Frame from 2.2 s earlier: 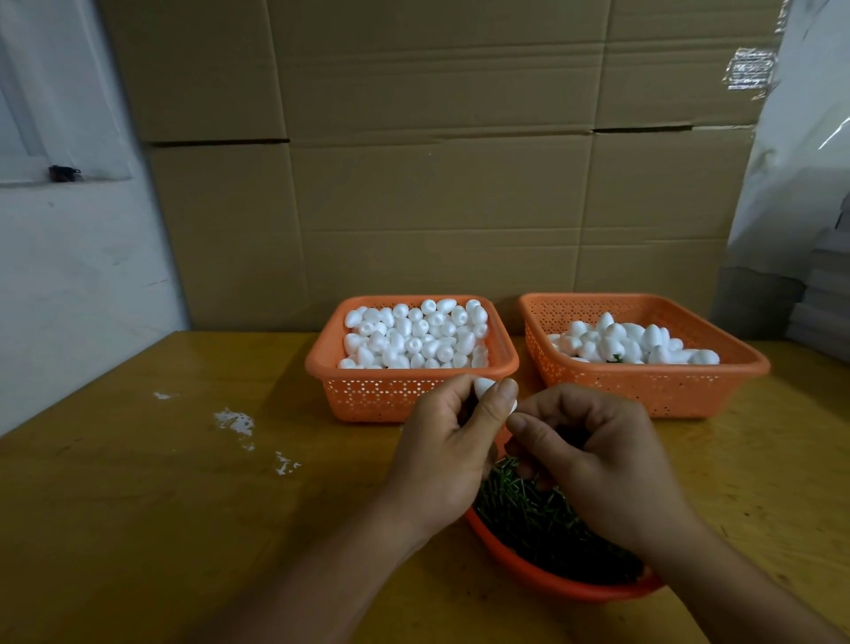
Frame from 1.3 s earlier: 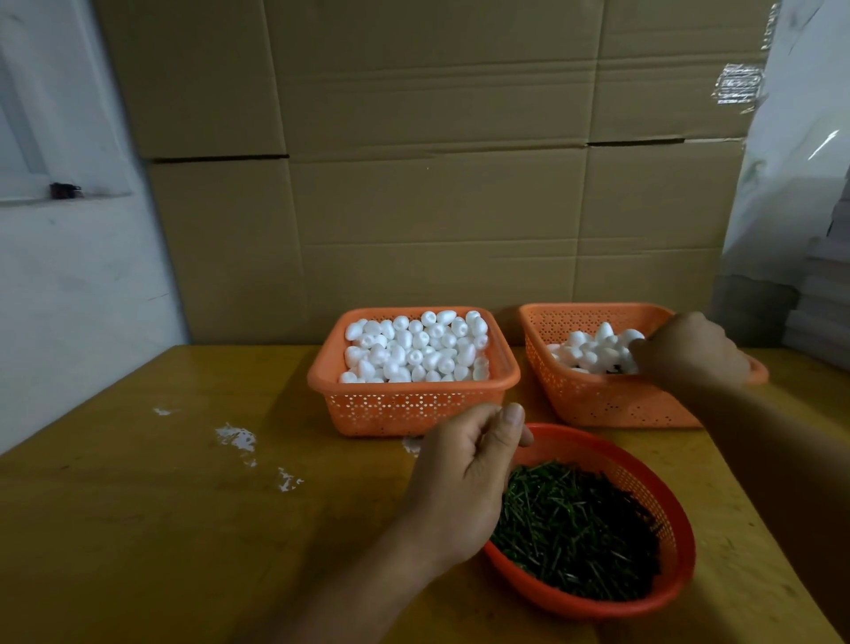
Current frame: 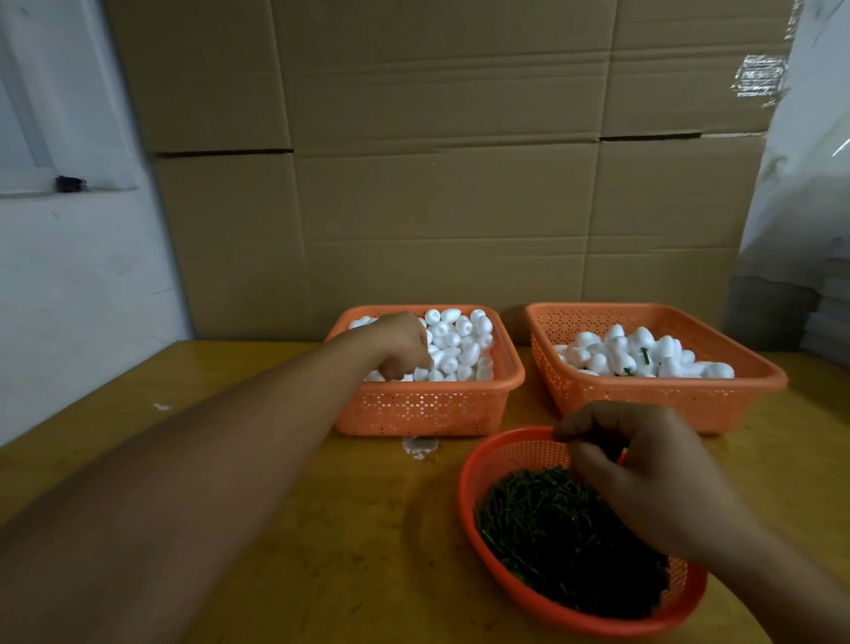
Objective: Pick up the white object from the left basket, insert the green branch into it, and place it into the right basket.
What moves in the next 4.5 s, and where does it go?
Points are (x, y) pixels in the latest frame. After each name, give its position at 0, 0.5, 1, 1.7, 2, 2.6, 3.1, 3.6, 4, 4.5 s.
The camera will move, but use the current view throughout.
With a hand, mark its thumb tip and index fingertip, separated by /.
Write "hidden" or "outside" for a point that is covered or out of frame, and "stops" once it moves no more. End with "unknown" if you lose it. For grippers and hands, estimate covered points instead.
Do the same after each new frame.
white foam bud: hidden hidden hidden (476, 359) (510, 423) (518, 419) (505, 422) (503, 413) (510, 422) (519, 428)
short green stem: hidden hidden hidden hidden hidden hidden (528, 471) (532, 424) (531, 430) (534, 435)
left hand: (424, 364)/(419, 364) (422, 385)/(416, 378) (437, 386)/(417, 355) (477, 363)/(472, 353) (505, 412)/(524, 385) (528, 439)/(541, 412) (516, 415)/(500, 402) (502, 396)/(515, 424) (512, 406)/(523, 433) (526, 418)/(527, 436)
right hand: (573, 445)/(553, 441) (565, 449)/(550, 448) (563, 452)/(553, 453) (549, 468)/(540, 464) (527, 504)/(556, 507) (527, 552)/(532, 539) (532, 481)/(525, 485) (552, 442)/(537, 439) (545, 448)/(534, 441) (534, 453)/(525, 442)

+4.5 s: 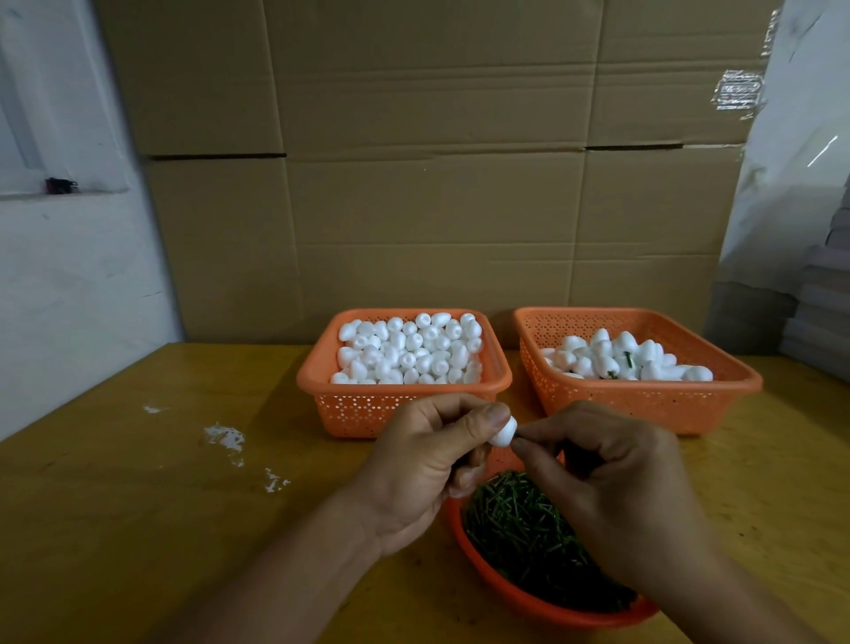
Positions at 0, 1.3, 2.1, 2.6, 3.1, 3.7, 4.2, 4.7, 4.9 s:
white foam bud: (502, 429) (512, 392) (601, 367) (645, 355) stops
white foam bud: hidden hidden hidden hidden hidden hidden hidden (460, 349) (487, 408)
short green stem: (517, 436) (528, 413) hidden hidden hidden hidden hidden hidden hidden
left hand: (509, 419)/(510, 436) (513, 414)/(512, 388) (488, 407)/(461, 471) (428, 354)/(411, 386) (423, 384)/(403, 367) (417, 419)/(421, 387) (424, 380)/(421, 369) (458, 353)/(475, 322) (487, 402)/(509, 395)
right hand: (517, 452)/(508, 442) (527, 419)/(522, 425) (631, 359)/(647, 376) (557, 394)/(568, 419) (523, 466)/(521, 480) (516, 480)/(515, 490) (520, 479)/(517, 490) (521, 481)/(519, 490) (505, 496)/(515, 506)

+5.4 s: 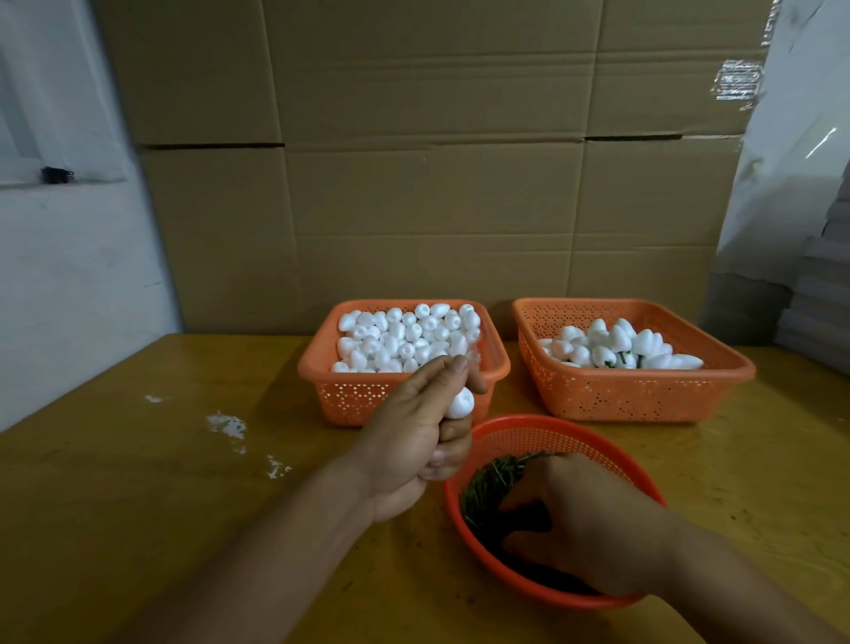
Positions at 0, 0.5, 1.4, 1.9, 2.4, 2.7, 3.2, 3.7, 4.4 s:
white foam bud: (458, 402) (457, 401) (458, 410) (469, 421) (485, 431) (498, 401) (496, 399) (509, 387) hidden
short green stem: hidden hidden (503, 423) (488, 428) (501, 436) (506, 429) (516, 417) (526, 405) hidden
left hand: (470, 361)/(482, 390) (463, 388)/(491, 404) (468, 361)/(475, 398) (480, 371)/(462, 431) (505, 397)/(482, 438) (510, 408)/(519, 415) (511, 397)/(516, 421) (504, 380)/(515, 398) (474, 382)/(498, 417)
right hand: (496, 536)/(492, 513) (510, 514)/(507, 511) (515, 447)/(515, 430) (508, 447)/(498, 438) (502, 449)/(496, 442) (521, 430)/(513, 431) (506, 428)/(504, 439) (530, 415)/(522, 424) (591, 332)/(602, 359)

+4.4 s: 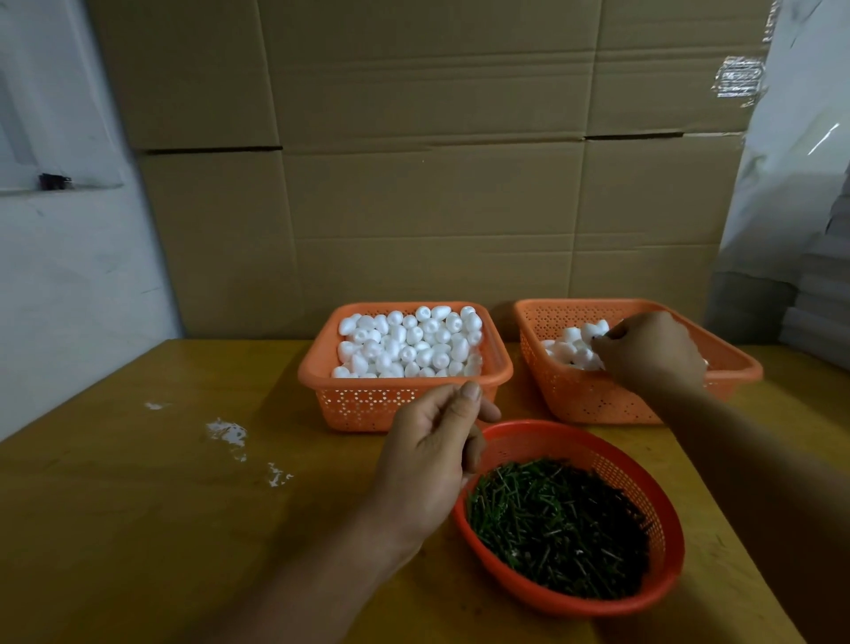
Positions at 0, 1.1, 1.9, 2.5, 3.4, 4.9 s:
white foam bud: hidden hidden hidden hidden (505, 424) (492, 408)
left hand: (476, 389)/(501, 423) (377, 324)/(385, 332) (374, 377)/(362, 348) (380, 328)/(378, 337) (522, 436)/(531, 405) (494, 384)/(507, 399)
right hand: (594, 334)/(606, 361) (545, 432)/(557, 465) (545, 452)/(547, 468) (548, 458)/(548, 471) (519, 517)/(518, 492) (534, 450)/(529, 420)

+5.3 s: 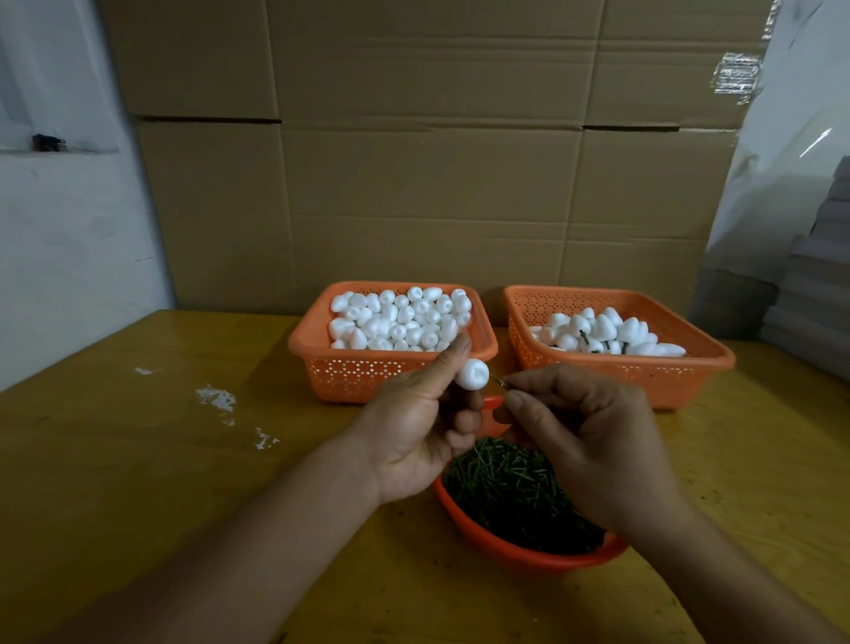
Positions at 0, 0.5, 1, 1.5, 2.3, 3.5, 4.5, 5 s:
white foam bud: (471, 374) (487, 385) (488, 392) (497, 369) (508, 354) hidden hidden hidden
left hand: (478, 341)/(486, 377) (499, 355)/(496, 388) (495, 358)/(505, 390) (508, 368)/(519, 384) (502, 363)/(516, 358) (518, 392)/(487, 436) (369, 357)/(361, 333) unknown
right hand: (514, 404)/(501, 390) (512, 398)/(501, 375) (506, 409)/(498, 395) (514, 396)/(507, 399) (520, 380)/(515, 387) (616, 320)/(609, 333) (523, 394)/(517, 401) (531, 395)/(524, 402)

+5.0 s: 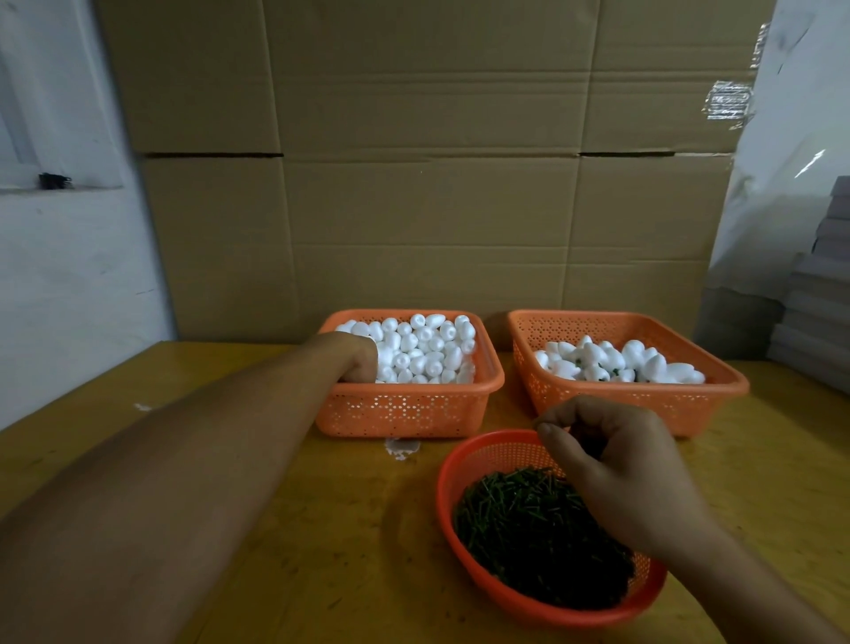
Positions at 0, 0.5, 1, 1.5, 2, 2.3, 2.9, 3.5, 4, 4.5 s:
white foam bud: hidden hidden (438, 342) (492, 433) (511, 440) (487, 411) (475, 416) (484, 427) (490, 430) (489, 413)
right hand: (542, 430)/(535, 439) (540, 435)/(533, 441) (520, 468)/(511, 469) (487, 540)/(503, 508) (503, 516)/(508, 515) (504, 499)/(515, 499) (511, 446)/(514, 441) (505, 447)/(503, 441) (500, 452)/(494, 450) (504, 445)/(501, 447)

